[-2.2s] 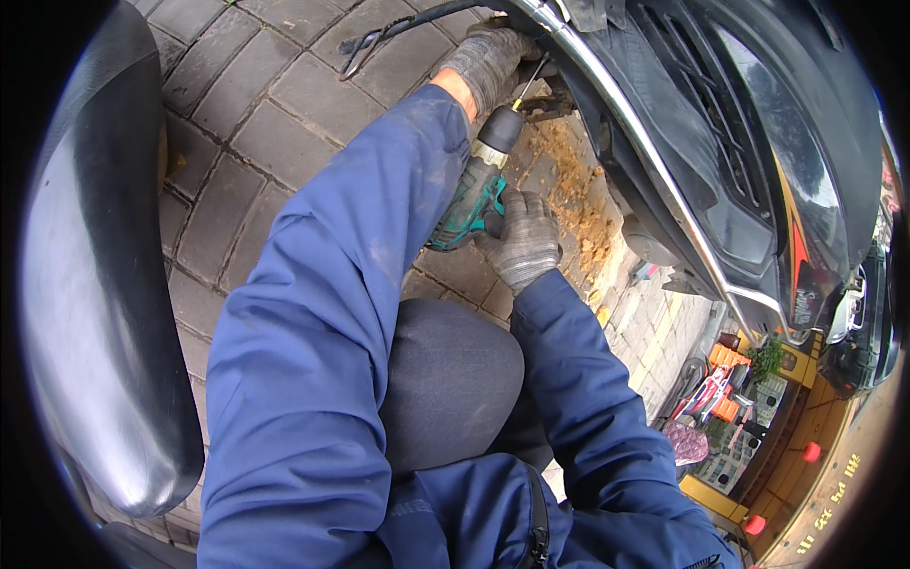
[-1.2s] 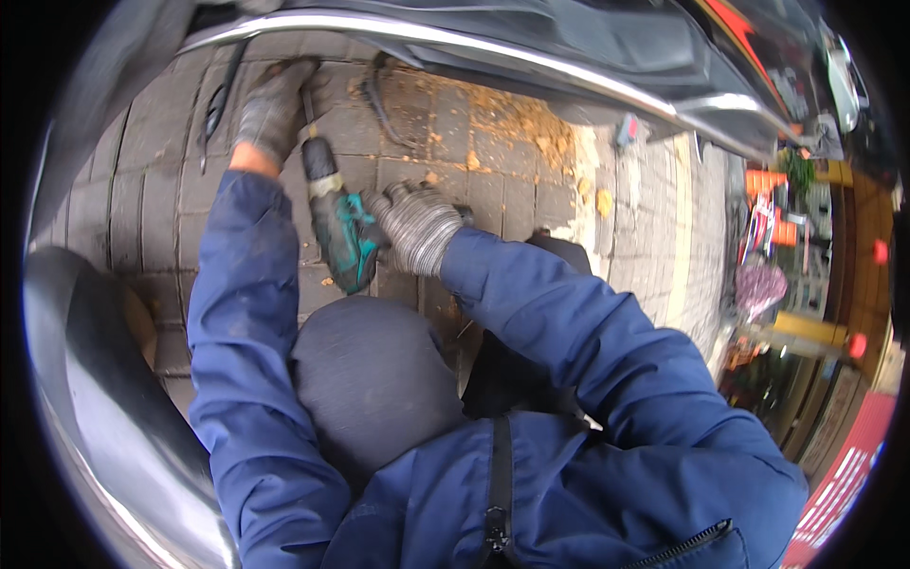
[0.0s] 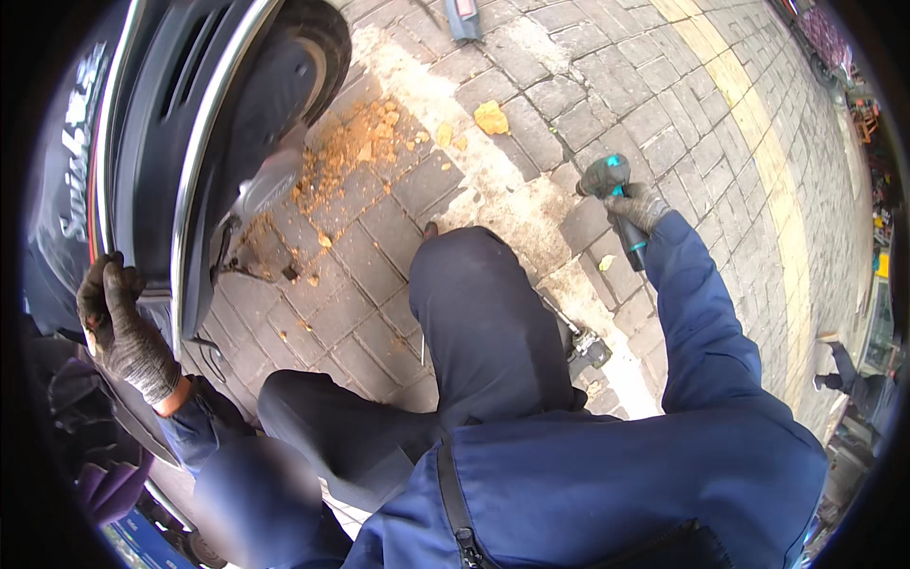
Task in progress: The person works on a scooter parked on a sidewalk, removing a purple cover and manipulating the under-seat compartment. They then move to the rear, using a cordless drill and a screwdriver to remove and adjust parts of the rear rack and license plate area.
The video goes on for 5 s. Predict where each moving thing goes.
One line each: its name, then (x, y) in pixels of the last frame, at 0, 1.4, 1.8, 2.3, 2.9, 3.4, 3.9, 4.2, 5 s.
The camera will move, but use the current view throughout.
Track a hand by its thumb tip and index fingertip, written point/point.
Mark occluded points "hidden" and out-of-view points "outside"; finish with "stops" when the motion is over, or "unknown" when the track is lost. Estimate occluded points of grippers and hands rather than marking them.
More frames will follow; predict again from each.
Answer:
teal cordless drill: (609, 182) (623, 152) (621, 156) (619, 163) outside outside outside outside outside
left hand: (112, 268)/(110, 259) (490, 86)/(479, 85) (483, 91)/(475, 86) (494, 100)/(490, 99) outside outside outside outside outside
right hand: (605, 202)/(607, 203) (615, 165)/(619, 156) (614, 168)/(617, 162) (624, 165)/(614, 159) outside outside outside outside outside

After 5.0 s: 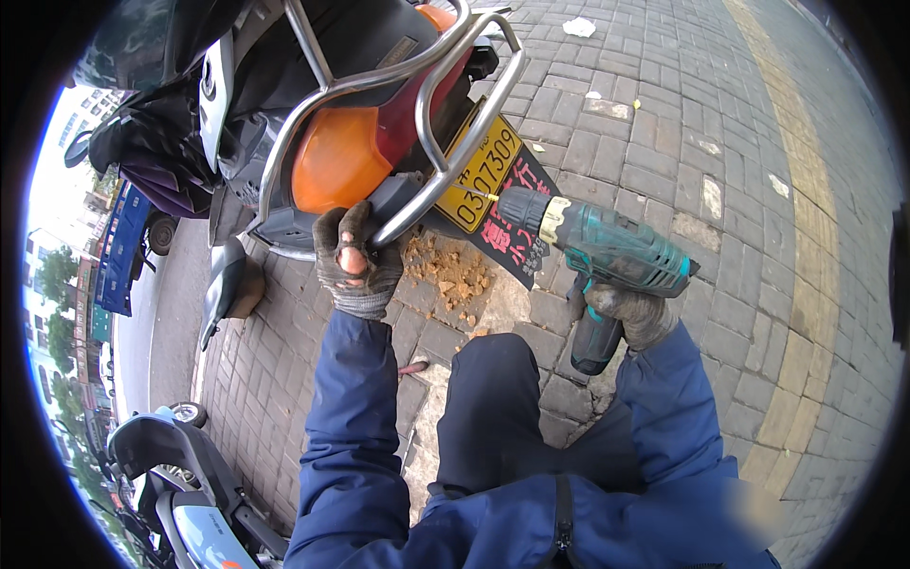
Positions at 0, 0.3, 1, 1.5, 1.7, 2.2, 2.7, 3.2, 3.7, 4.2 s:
teal cordless drill: (609, 250) (605, 243) (592, 255) (595, 238) (597, 241) (599, 234) (695, 237) (689, 331) (641, 115) (621, 105)
left hand: (392, 230)/(362, 204) (379, 235)/(362, 204) (381, 235)/(361, 206) (386, 237)/(362, 207) (386, 236)/(363, 206) (389, 234)/(364, 206) (390, 230)/(364, 211) (377, 234)/(348, 216) stops
right hand: (593, 302)/(581, 259) (589, 295)/(571, 252) (573, 309)/(563, 271) (581, 295)/(573, 265) (576, 294)/(570, 266) (579, 262)/(571, 237) (684, 266)/(681, 253) (677, 345)/(677, 346) (641, 151)/(628, 137) (613, 137)/(600, 123)

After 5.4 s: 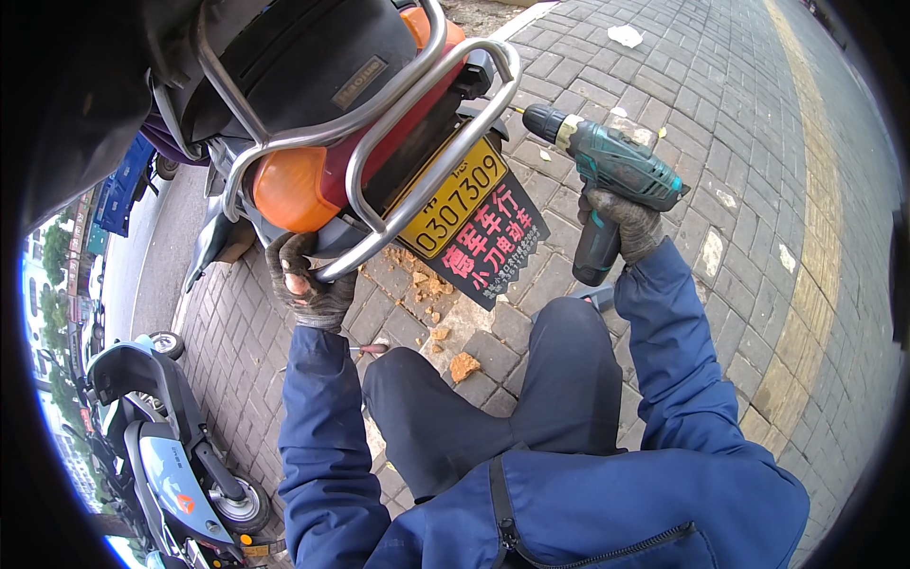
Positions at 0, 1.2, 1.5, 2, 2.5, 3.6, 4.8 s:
teal cordless drill: (616, 165) (614, 160) (667, 244) (658, 368) (656, 361) hidden hidden
gray plastic panel with red reflector: (599, 300) (599, 300) (599, 300) (599, 300) (579, 300) (462, 189) (404, 172)
left hand: (352, 254)/(307, 236) (351, 255)/(304, 237) (344, 258)/(297, 233) (318, 247)/(283, 239) (316, 249)/(282, 239) (352, 256)/(309, 235) (351, 256)/(313, 234)
right hand: (595, 200)/(589, 175) (591, 198)/(589, 167) (649, 264)/(645, 251) (641, 370)/(638, 379) (579, 306)/(576, 314) (497, 183)/(477, 170) (484, 154)/(454, 140)

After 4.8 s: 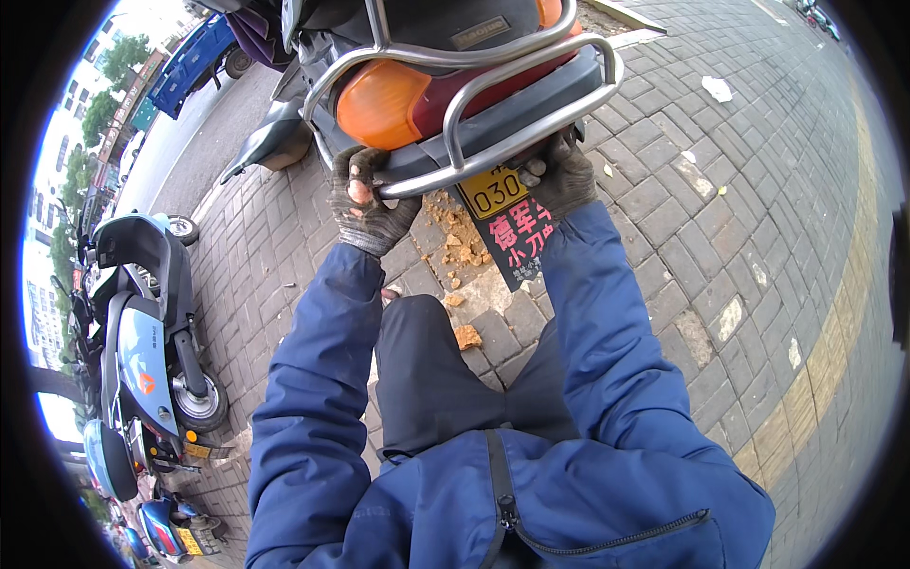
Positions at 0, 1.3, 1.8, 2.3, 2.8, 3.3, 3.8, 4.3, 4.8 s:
gray plastic panel with red reflector: (498, 125) (524, 114) (515, 112) stops
left hand: (411, 189)/(383, 154) (436, 184)/(427, 150) (435, 185)/(430, 150) (434, 184)/(417, 156) (435, 187)/(419, 160) (444, 186)/(426, 151) (441, 183)/(425, 150) (430, 180)/(412, 151) (433, 182)/(418, 147)
right hand: (567, 140)/(544, 118) (562, 130)/(534, 124) (545, 127)/(520, 125) (549, 129)/(522, 124) (557, 127)/(524, 115) (553, 119)/(526, 110) (559, 111)/(532, 105) (554, 107)/(528, 100) (527, 125)/(514, 122)

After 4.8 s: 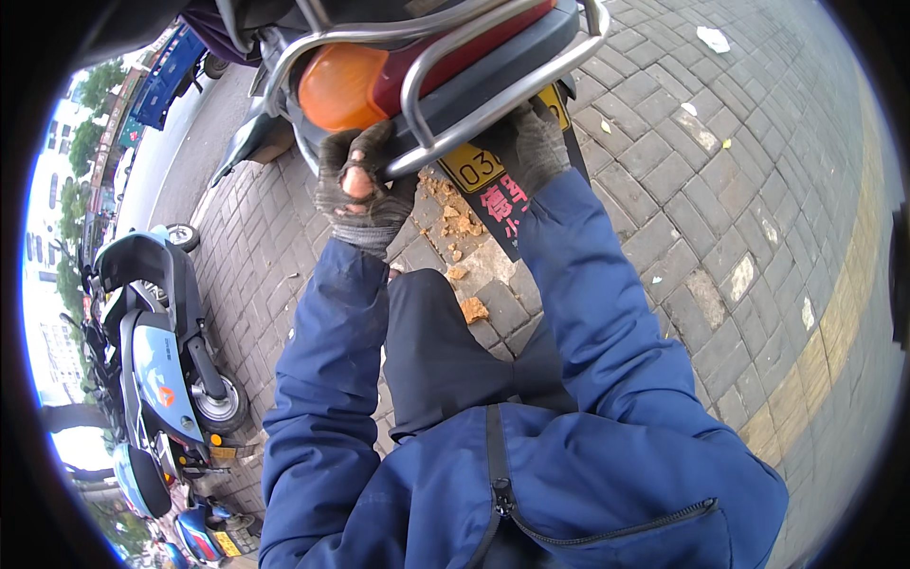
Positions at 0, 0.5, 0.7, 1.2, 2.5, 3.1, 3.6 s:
gray plastic panel with red reflector: (491, 78) (485, 80) (485, 82) (420, 122) (478, 71) (472, 69) (445, 70)
left hand: (411, 161)/(388, 128) (403, 163)/(383, 126) (359, 177)/(314, 171) (336, 136)/(368, 126) (414, 147)/(384, 133) (395, 142)/(370, 126) (386, 141)/(358, 127)
right hand: (507, 89)/(494, 87) (442, 125)/(462, 108) (448, 123)/(461, 108) (440, 106)/(442, 95) (549, 47)/(538, 37) (515, 65)/(537, 51) (605, 276)/(610, 271)

